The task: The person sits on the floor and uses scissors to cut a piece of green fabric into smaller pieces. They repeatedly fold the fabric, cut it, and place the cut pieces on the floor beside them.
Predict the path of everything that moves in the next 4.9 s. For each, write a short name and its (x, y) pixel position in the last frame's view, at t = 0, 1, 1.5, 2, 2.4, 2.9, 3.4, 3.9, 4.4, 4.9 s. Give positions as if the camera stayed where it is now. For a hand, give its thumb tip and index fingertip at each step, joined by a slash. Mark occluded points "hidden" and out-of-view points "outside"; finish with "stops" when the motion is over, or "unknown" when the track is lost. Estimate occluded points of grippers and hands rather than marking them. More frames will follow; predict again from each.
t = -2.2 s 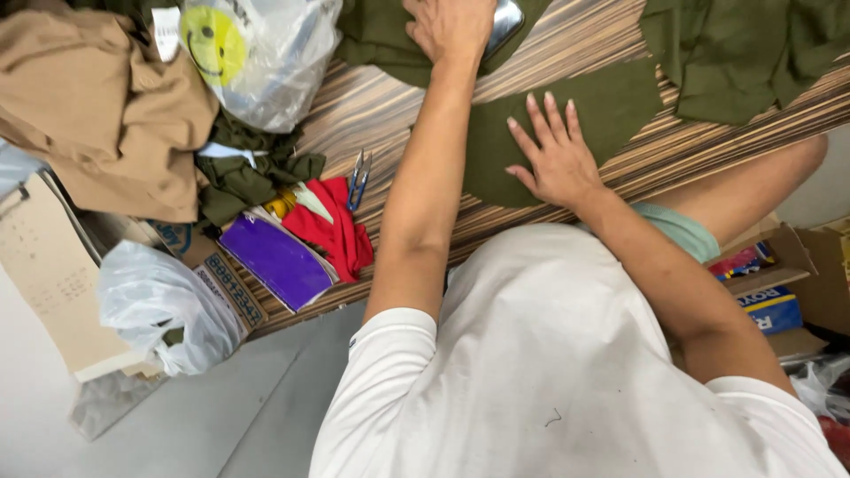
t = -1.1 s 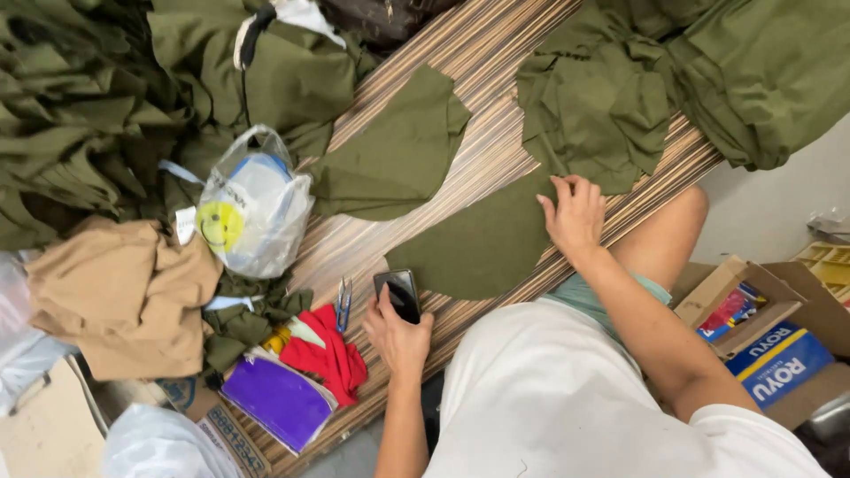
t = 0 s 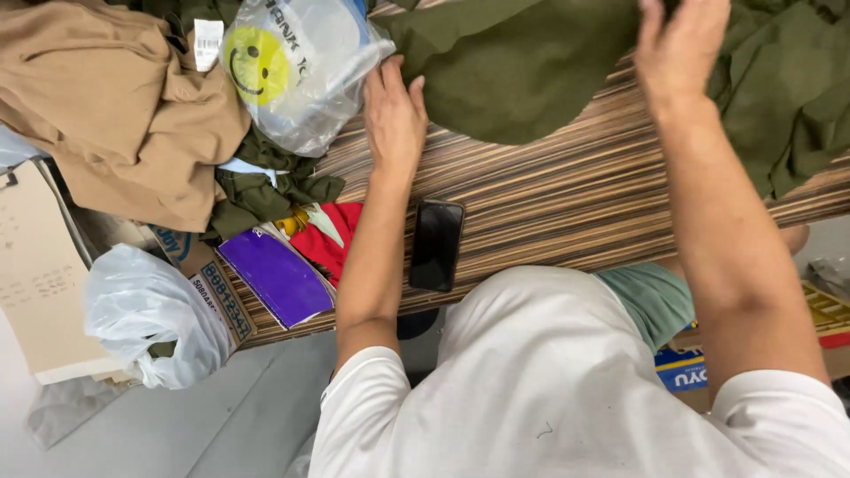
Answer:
black smartphone: (436, 246) (476, 75) (476, 123) stops
curved olive green fabric panel: (511, 64) (531, 143) stops
small olive green fabric piece: hidden hidden hidden hidden (579, 223) (551, 209) (619, 244) (581, 242) (559, 233) (576, 232)
blue-handled thread snips: (373, 214) (373, 214) (373, 214) (373, 214) (373, 214) (412, 215) (525, 222) (463, 216) (538, 178) (533, 189)
left hand: (418, 85)/(401, 68) (484, 118)/(450, 69) (486, 208)/(474, 191) (487, 227)/(480, 215) (457, 231)/(453, 220) (405, 226)/(408, 218) (547, 232)/(539, 179) (469, 205)/(477, 198) (542, 185)/(535, 174) (562, 198)/(537, 159)
right hand: (648, 5)/outside (725, 160)/(763, 139) (799, 144)/(803, 149) outside (681, 243)/(658, 230) (550, 177)/(556, 170) (661, 252)/(652, 248) (576, 311)/(551, 303) (574, 181)/(593, 179) (608, 182)/(619, 176)

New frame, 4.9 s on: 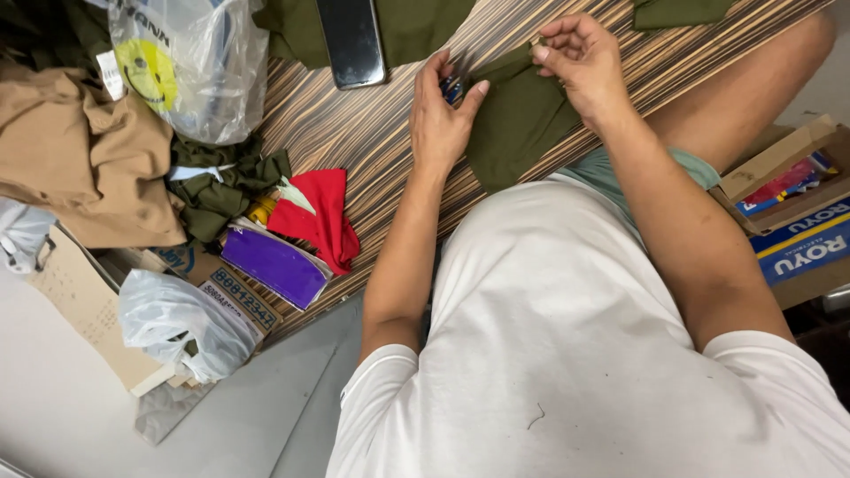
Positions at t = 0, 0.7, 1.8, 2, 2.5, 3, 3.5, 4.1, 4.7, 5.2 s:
small olive green fabric piece: (515, 117) (529, 111) (555, 118) (555, 131) (510, 103) (548, 168) (557, 176) (567, 167) (583, 181) (580, 180)
blue-handled thread snips: (452, 88) (501, 56) (475, 109) (475, 115) (491, 158) (474, 169) (478, 157) (519, 173) (565, 189) (565, 188)
left hand: (483, 84)/(446, 54) (505, 63)/(498, 46) (503, 106)/(508, 112) (503, 112)/(510, 116) (534, 135)/(534, 121) (525, 155)/(522, 132) (520, 142)/(533, 149) (528, 189)/(518, 132) (573, 199)/(571, 151) (571, 198)/(570, 150)
right hand: (534, 48)/(544, 35) (614, 2)/outside (565, 95)/(564, 90) (569, 98)/(566, 93) (562, 143)/(547, 113) (574, 143)/(559, 142) (605, 138)/(574, 140) (597, 135)/(578, 134) (613, 142)/(583, 151) (612, 143)/(582, 152)

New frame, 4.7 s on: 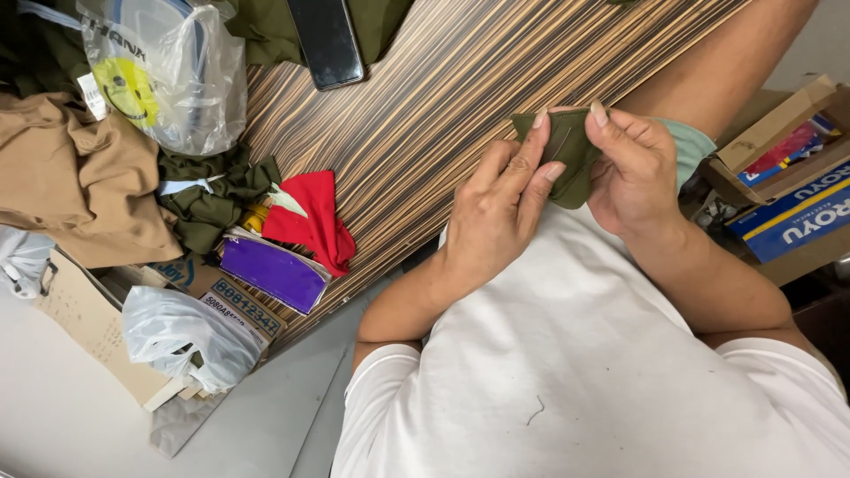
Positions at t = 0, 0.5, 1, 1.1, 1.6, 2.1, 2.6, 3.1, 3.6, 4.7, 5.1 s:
small olive green fabric piece: (563, 150) (560, 149) (558, 147) (557, 147) (549, 142) (549, 140) (541, 141) (542, 139) (552, 141) (546, 136) (544, 135)
blue-handled thread snips: (545, 159) (545, 158) (542, 153) (540, 153) (536, 150) (539, 153) (532, 155) (527, 153) (528, 154) (536, 151) (535, 148)
left hand: (556, 169)/(547, 120) (553, 170)/(546, 119) (552, 162)/(543, 112) (550, 160)/(541, 110) (550, 158)/(533, 107) (557, 163)/(541, 116) (545, 164)/(529, 120) (535, 161)/(527, 119) (537, 162)/(525, 115) (547, 162)/(538, 115) (544, 155)/(532, 108)
right hand: (591, 106)/(562, 120) (590, 108)/(561, 121) (584, 110)/(557, 120) (585, 120)/(560, 131) (573, 119)/(558, 130) (575, 124)/(565, 108) (561, 133)/(556, 125) (553, 133)/(553, 119) (573, 122)/(558, 99) (574, 111)/(557, 105) (567, 113)/(553, 103)

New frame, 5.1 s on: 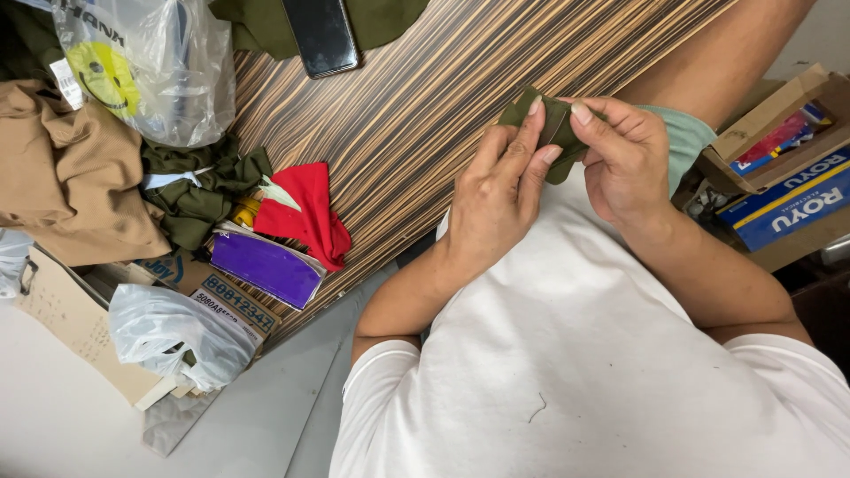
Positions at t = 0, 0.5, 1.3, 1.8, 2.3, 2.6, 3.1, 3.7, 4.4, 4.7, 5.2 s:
small olive green fabric piece: (552, 129) (549, 132) (540, 131) (552, 170) (546, 168) (548, 167) (553, 158) (544, 156) (560, 141) (557, 137) (546, 105)
blue-handled thread snips: (545, 142) (541, 142) (503, 151) (419, 94) (520, 126) (510, 121) (487, 115) (491, 89) (546, 99) (528, 92) (496, 73)
left hand: (553, 150)/(542, 101) (549, 150)/(539, 103) (520, 146)/(507, 99) (429, 103)/(420, 63) (559, 130)/(563, 107) (540, 119)/(539, 106) (520, 102)/(525, 97) (523, 76)/(527, 82) (582, 110)/(578, 58) (556, 93)/(553, 81) (521, 60)/(516, 60)
right hand: (575, 106)/(561, 94) (574, 114)/(562, 113) (558, 138)/(560, 126) (582, 113)/(562, 106) (563, 113)/(550, 119) (561, 108)/(551, 113) (576, 96)/(581, 90) (537, 123)/(540, 116) (590, 63)/(578, 104) (574, 69)/(564, 89) (570, 55)/(560, 61)

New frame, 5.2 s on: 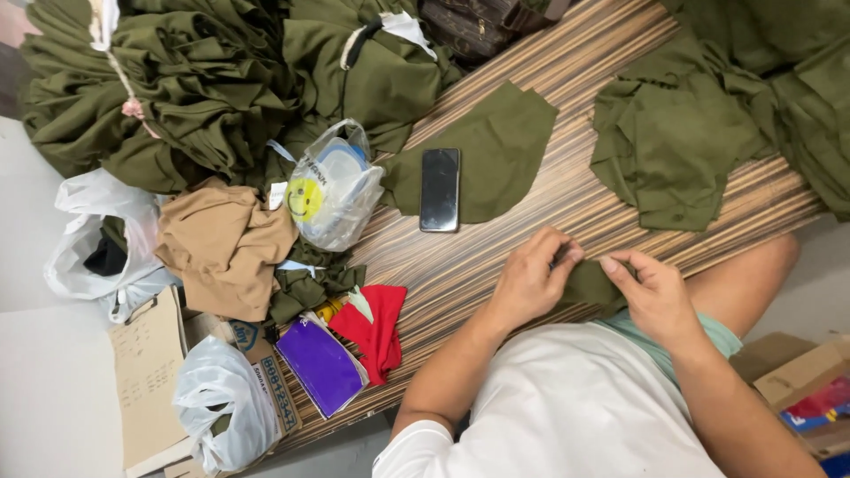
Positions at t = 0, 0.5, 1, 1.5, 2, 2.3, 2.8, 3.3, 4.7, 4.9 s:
small olive green fabric piece: (590, 287) (594, 268) (596, 281) (592, 284) (592, 287) (588, 291) (592, 298) (585, 304) (583, 317) (615, 312)
blue-handled thread snips: (559, 256) (544, 251) (569, 260) (558, 257) (573, 262) (573, 265) (557, 273) (540, 276) (561, 294) (584, 314)
left hand: (576, 252)/(572, 253) (573, 243)/(576, 231) (594, 256)/(598, 247) (592, 267)/(587, 236) (584, 254)/(586, 247) (557, 267)/(563, 259) (578, 268)/(584, 278) (566, 276)/(568, 289) (584, 300)/(586, 285) (605, 309)/(596, 306)
right hand: (608, 262)/(601, 265) (613, 244)/(605, 252) (619, 248)/(609, 270) (603, 245)/(590, 269) (606, 241)/(594, 252) (596, 257)/(594, 261) (599, 266)/(592, 271) (603, 265)/(593, 268) (602, 286)/(596, 287) (644, 277)/(637, 279)

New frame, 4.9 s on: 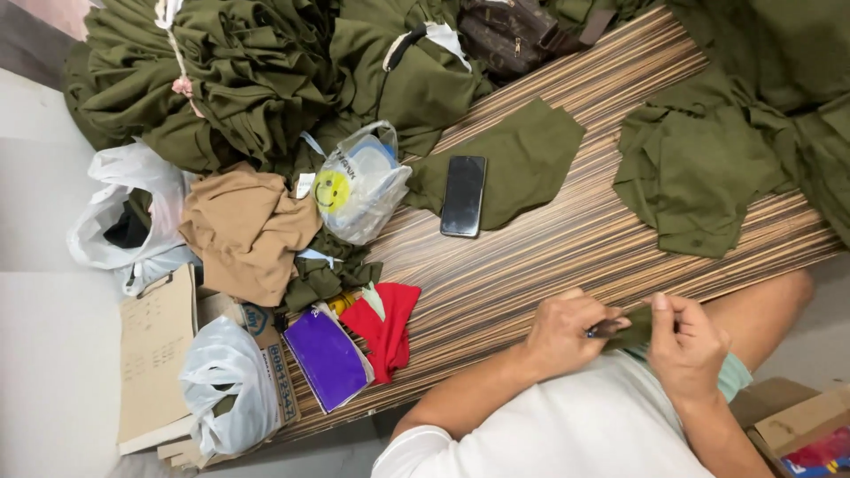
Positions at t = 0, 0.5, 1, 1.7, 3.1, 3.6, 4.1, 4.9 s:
small olive green fabric piece: (632, 329) (622, 349) (606, 282) (615, 247) (639, 271) (634, 268) (628, 271) (622, 278)
blue-handled thread snips: (603, 328) (584, 322) (531, 267) (599, 259) (628, 272) (622, 264) (611, 280) (600, 260)
left hand: (625, 324)/(615, 321) (611, 327)/(594, 333) (555, 272)/(528, 246) (604, 267)/(599, 230) (631, 283)/(633, 249) (625, 273)/(625, 237) (631, 281)/(623, 241) (609, 270)/(607, 240)
right hand: (663, 298)/(655, 300) (616, 332)/(624, 322) (615, 266)/(609, 263) (633, 231)/(617, 230) (665, 255)/(637, 244) (648, 255)/(623, 250) (643, 256)/(626, 268) (623, 265)/(617, 267)

